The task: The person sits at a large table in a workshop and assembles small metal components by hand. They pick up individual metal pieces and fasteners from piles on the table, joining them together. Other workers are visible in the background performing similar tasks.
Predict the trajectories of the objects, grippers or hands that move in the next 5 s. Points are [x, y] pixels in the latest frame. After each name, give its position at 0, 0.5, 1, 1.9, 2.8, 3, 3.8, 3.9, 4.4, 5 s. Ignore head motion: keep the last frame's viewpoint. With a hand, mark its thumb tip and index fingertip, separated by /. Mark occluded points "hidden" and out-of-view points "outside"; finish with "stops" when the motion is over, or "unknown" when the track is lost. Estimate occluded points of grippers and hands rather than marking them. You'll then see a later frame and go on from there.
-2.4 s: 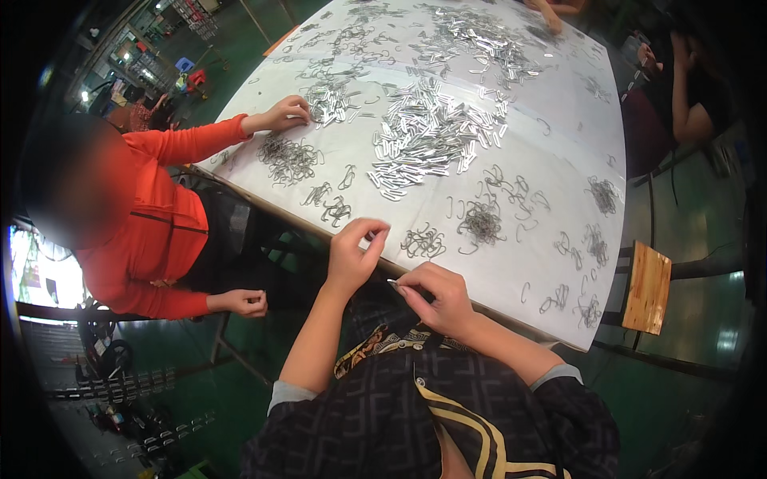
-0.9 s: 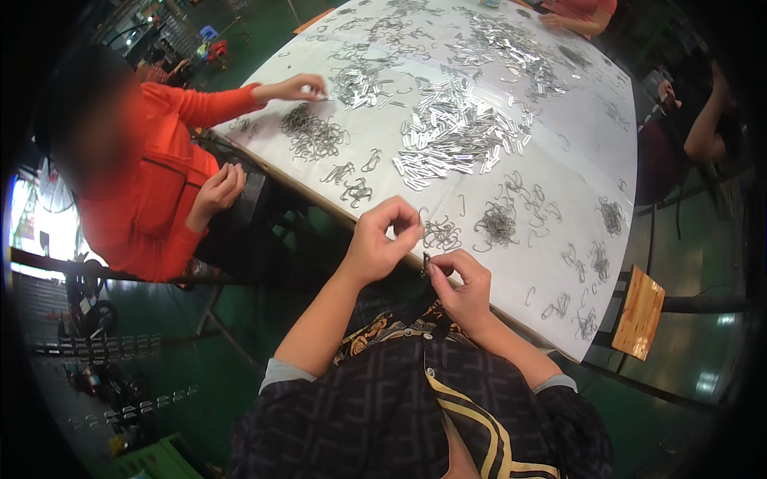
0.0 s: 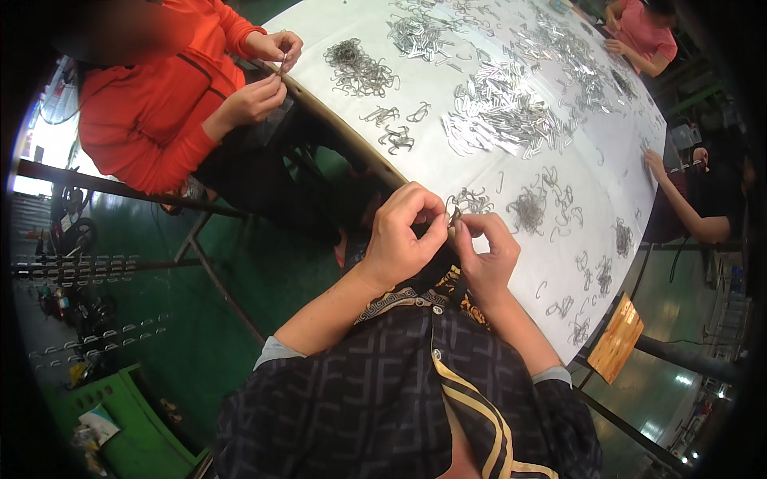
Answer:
long chain of metal clips and hooks: [453, 224] [449, 220] [446, 220] [476, 215] [471, 244] [470, 250] [463, 252] [458, 253] [460, 263] [461, 242]
flat silver metal clip: hidden hidden [539, 157] [478, 208] hidden hidden hidden hidden hidden hidden
left hand: [443, 217]/[436, 214] [445, 215]/[440, 212] [441, 224]/[442, 220] [467, 226]/[468, 219] [465, 193]/[473, 189] [487, 196]/[496, 189] [385, 111]/[383, 110] [411, 121]/[411, 119] [497, 236]/[495, 233] [490, 195]/[491, 194]
right hand: [457, 223]/[462, 222] [451, 228]/[455, 225] [537, 161]/[540, 155] [485, 202]/[480, 198] [475, 249]/[478, 242] [475, 256]/[478, 249] [468, 256]/[470, 250] [465, 257]/[467, 251] [465, 270]/[468, 261] [464, 248]/[467, 240]

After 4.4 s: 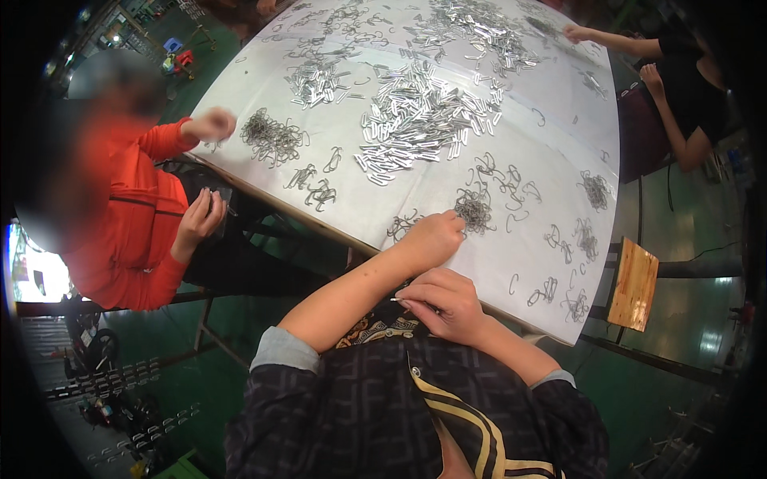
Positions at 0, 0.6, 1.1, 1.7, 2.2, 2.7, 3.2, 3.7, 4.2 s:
long chain of metal clips and hooks: [397, 299] [409, 270] [403, 249] [414, 217] [430, 180] [344, 198] [166, 292] [142, 449] [125, 478]
thin wire hook: hidden hidden [360, 253] [355, 233] hidden hidden hidden hidden hidden
left hand: [453, 245]/[450, 242] [417, 217]/[419, 214] [354, 268]/[352, 264] [345, 248]/[347, 238] [340, 250]/[330, 243] [174, 278]/[164, 271] unknown
right hand: [405, 303]/[402, 296] [399, 282]/[397, 276] [381, 260]/[379, 255] [367, 247]/[365, 243] [358, 240]/[355, 234] [363, 235]/[356, 204] [383, 240]/[356, 207] [388, 236]/[359, 210] [389, 233]/[361, 210]

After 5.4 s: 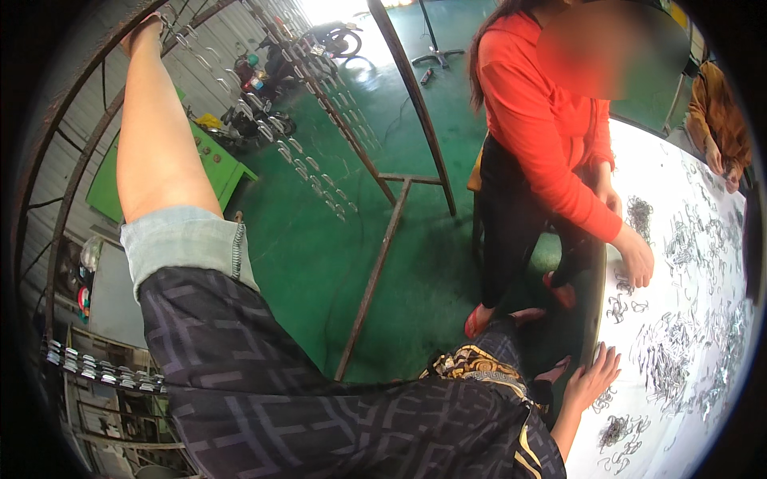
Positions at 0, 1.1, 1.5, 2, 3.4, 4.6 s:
long chain of metal clips and hooks: [266, 126] [287, 141] [455, 220] stops
left hand: [156, 14]/[145, 22] [158, 27]/[153, 37] unknown
right hand: [587, 371]/[606, 345] [585, 370]/[604, 345] [574, 361]/[598, 340] [592, 420]/[613, 418] [625, 450]/[626, 449] [583, 394]/[618, 397]

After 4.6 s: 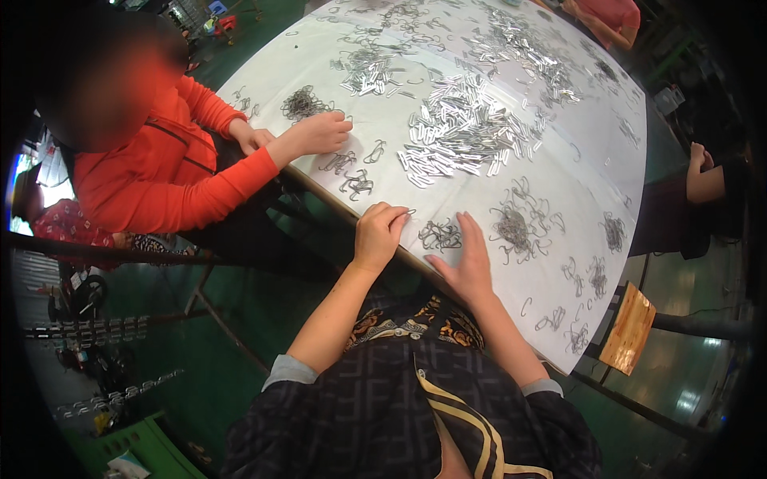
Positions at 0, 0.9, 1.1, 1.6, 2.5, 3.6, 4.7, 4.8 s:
left hand: [404, 216]/[404, 212] [396, 214]/[395, 204] [395, 214]/[393, 201] [392, 215]/[390, 202] [404, 216]/[402, 202] [429, 225]/[430, 212] [394, 246]/[396, 244] [390, 244]/[392, 243]
right hand: [433, 254]/[461, 215] [428, 235]/[428, 221] [433, 236]/[433, 226] [527, 202]/[532, 196] [500, 198]/[499, 194] [493, 196]/[494, 197] [433, 188]/[434, 181] [431, 188]/[433, 182]

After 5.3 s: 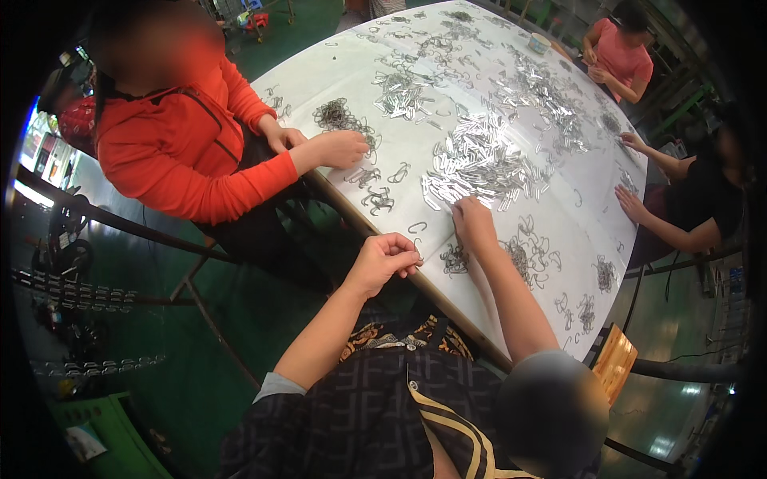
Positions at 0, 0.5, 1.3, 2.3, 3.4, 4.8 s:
short chain of metal clips and hooks: hidden [430, 254] [402, 246] [462, 258] [588, 284] [588, 288]
thin wire hook: [418, 257] [423, 242] hidden hidden hidden hidden
left hand: [416, 254]/[416, 253] [423, 255]/[420, 253] [402, 248]/[400, 243] [450, 270]/[449, 264] [503, 270]/[516, 262] [492, 287]/[500, 281]
right hand: [452, 211]/[455, 211] [434, 264]/[436, 261] [481, 208]/[485, 206] [469, 255]/[467, 252] [595, 285]/[599, 283] [591, 290]/[596, 287]

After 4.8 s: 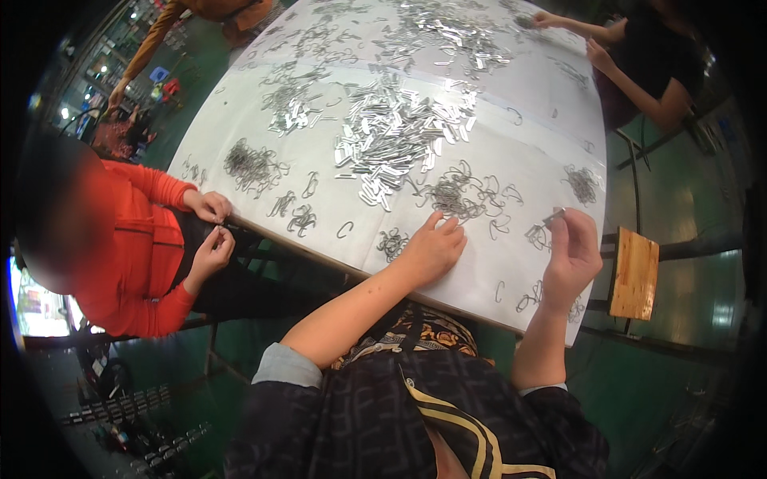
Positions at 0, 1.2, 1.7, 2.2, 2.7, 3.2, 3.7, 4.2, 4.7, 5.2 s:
short chain of metal clips and hooks: [549, 222] [535, 218] [536, 219] [521, 218] [527, 219] [527, 215] [509, 214] [435, 246] [326, 303] [330, 302]
left hand: [454, 252]/[461, 241] [389, 201]/[392, 201] [424, 205]/[424, 205] [413, 235]/[420, 227] [323, 195]/[324, 186] [431, 248]/[428, 247] [438, 234]/[437, 232] [324, 267]/[324, 262] [305, 314]/[305, 309] [320, 308]/[318, 306]
right hand: [554, 221]/[559, 216] [545, 215]/[548, 209] [546, 219]/[548, 212] [533, 217]/[535, 211] [538, 217]/[540, 210] [541, 215]/[540, 207] [525, 209]/[521, 205] [445, 240]/[440, 233] [343, 296]/[338, 292] [345, 305]/[340, 299]

